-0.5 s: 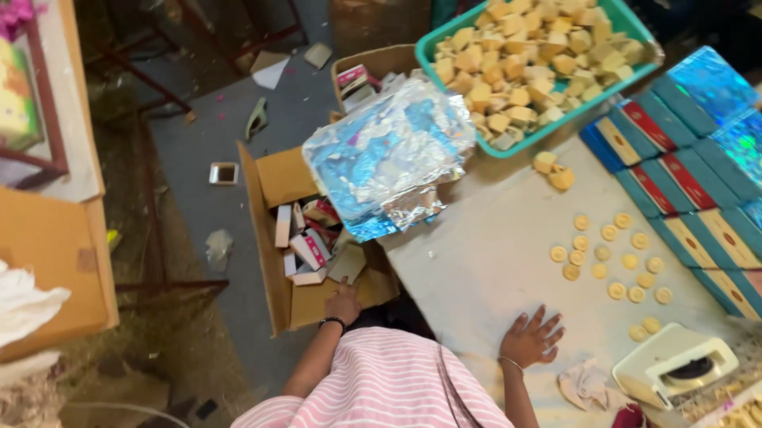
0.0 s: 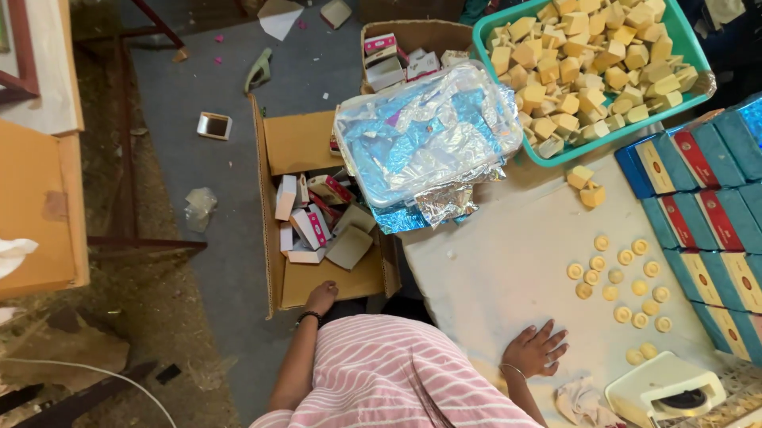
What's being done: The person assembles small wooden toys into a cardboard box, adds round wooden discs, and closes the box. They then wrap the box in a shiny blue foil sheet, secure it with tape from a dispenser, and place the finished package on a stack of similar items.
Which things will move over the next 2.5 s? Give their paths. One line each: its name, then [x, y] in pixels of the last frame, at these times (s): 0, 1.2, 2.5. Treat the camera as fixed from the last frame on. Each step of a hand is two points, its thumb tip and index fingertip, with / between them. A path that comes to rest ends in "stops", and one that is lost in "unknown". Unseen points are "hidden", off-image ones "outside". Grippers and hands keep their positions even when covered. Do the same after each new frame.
left hand: [338, 286]/[336, 282] [331, 274]/[328, 275] [339, 241]/[333, 242]
right hand: [533, 325]/[554, 319] [554, 342]/[565, 333] [523, 341]/[548, 332]

